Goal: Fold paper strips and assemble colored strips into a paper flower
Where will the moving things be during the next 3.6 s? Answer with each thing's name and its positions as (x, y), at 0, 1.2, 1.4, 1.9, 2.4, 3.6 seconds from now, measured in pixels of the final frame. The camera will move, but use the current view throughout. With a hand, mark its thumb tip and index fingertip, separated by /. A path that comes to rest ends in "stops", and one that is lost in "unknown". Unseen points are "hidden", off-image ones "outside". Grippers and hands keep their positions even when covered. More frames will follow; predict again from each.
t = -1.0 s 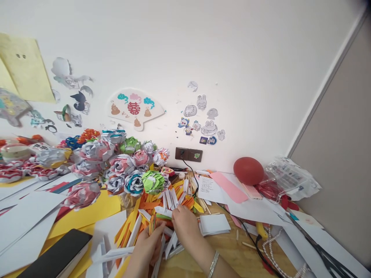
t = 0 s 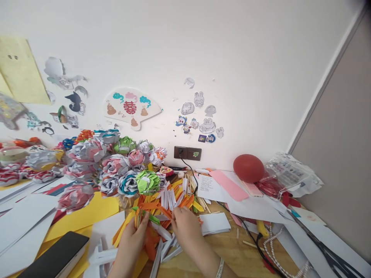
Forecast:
bundle of colored folded paper strips: (140, 219) (148, 221) (148, 222) (148, 221) (143, 222) (152, 226)
yellow folded paper strip: (198, 206) hidden hidden (194, 194) (155, 224) (161, 230)
left hand: (153, 210)/(148, 224) (162, 214)/(152, 232) (162, 216)/(154, 234) (162, 215)/(153, 238) (155, 216)/(152, 237) (161, 214)/(153, 245)
right hand: (176, 218)/(172, 220) (191, 205)/(187, 205) (202, 205)/(197, 204) (202, 201)/(193, 197) (167, 234)/(153, 227) (160, 242)/(155, 229)

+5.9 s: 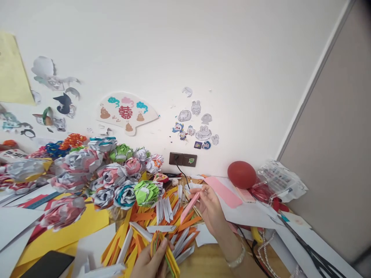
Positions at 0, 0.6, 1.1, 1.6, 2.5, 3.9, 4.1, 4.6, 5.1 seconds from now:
bundle of colored folded paper strips: (162, 251) (172, 267) (167, 268) (173, 275) (165, 259) (170, 271) (170, 273) (170, 274) outside
pink folded paper strip: (190, 207) (191, 265) (184, 270) (191, 267) hidden outside outside outside outside
left hand: (169, 237)/(170, 255) (180, 267)/outside (178, 266)/(171, 276) (187, 275)/outside (176, 245)/(165, 275) (177, 249)/(175, 269) (178, 248)/(178, 270) (177, 248)/(175, 268) (186, 266)/outside
right hand: (202, 191)/(202, 193) (193, 262)/(187, 253) outside/(184, 273) (191, 271)/(189, 264) (179, 265)/(173, 272) outside/(170, 233) outside/(169, 232) outside/(170, 231) (179, 251)/(176, 256)

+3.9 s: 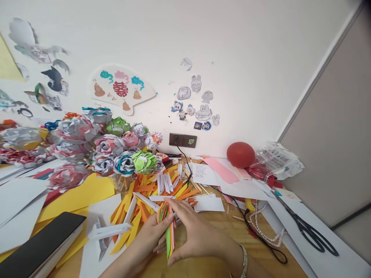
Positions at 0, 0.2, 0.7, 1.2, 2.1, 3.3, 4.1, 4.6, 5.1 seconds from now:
bundle of colored folded paper strips: (168, 228) (168, 229) (167, 229) (172, 234) (172, 225) (171, 239) (171, 240) (176, 230) (179, 218)
pink folded paper strip: (173, 234) (173, 234) (171, 233) (177, 244) hidden hidden hidden hidden hidden
left hand: (174, 211)/(173, 227) (175, 211)/(175, 228) (174, 211)/(173, 227) (183, 224)/(172, 234) (179, 221)/(176, 239) (174, 224)/(179, 254) (174, 218)/(178, 252) (177, 221)/(183, 235) (181, 221)/(179, 232)
right hand: (168, 276)/(167, 199) (167, 266)/(167, 199) (165, 271)/(167, 198) (176, 213)/(173, 218) (178, 216)/(182, 228) (177, 232)/(177, 227) (173, 230)/(172, 223) (182, 214)/(180, 215) (179, 206)/(180, 210)

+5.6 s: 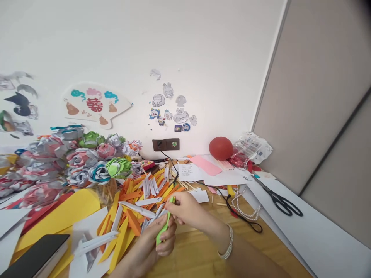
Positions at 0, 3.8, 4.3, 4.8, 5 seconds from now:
bundle of colored folded paper strips: (165, 222) hidden hidden hidden (178, 197)
thin thread: hidden hidden (185, 154) (213, 166) (211, 194)
right hand: (168, 208)/(169, 212) (170, 164)/(170, 162) (186, 147)/(183, 149) (225, 151)/(220, 155) (227, 180)/(213, 184)

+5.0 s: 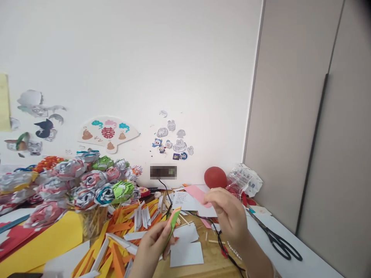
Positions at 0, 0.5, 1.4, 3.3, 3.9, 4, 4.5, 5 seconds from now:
bundle of colored folded paper strips: (173, 222) (203, 192) (200, 189) (200, 200) (192, 190) (194, 190) (200, 203) (204, 191)
left hand: (174, 223)/(172, 240) (199, 201)/(197, 217) (198, 195)/(195, 201) (197, 201)/(194, 211) (188, 194)/(188, 201) (190, 193)/(188, 202) (199, 206)/(196, 215) (199, 199)/(199, 205)
right hand: (214, 200)/(204, 203) (206, 193)/(200, 187) (200, 196)/(197, 201) unknown

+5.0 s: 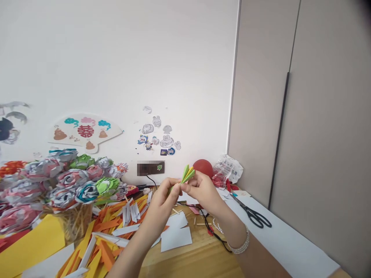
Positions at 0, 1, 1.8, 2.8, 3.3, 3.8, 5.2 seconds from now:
bundle of colored folded paper strips: (186, 178) (182, 183) (179, 188) (160, 220) (154, 215) (146, 207) (194, 202)
black scissors: (250, 213) (250, 213) (250, 213) (250, 213) (253, 210) (246, 204) (209, 207)
left hand: (181, 185)/(182, 191) (179, 185)/(185, 199) (179, 188)/(182, 198) (165, 213)/(160, 216) (160, 212)/(155, 210) (151, 205)/(148, 207) (197, 196)/(194, 198)
right hand: (180, 185)/(181, 182) (179, 182)/(181, 184) (178, 188)/(180, 189) (235, 201)/(233, 202) (261, 214)/(259, 213) (244, 201)/(242, 199) (199, 218)/(201, 202)

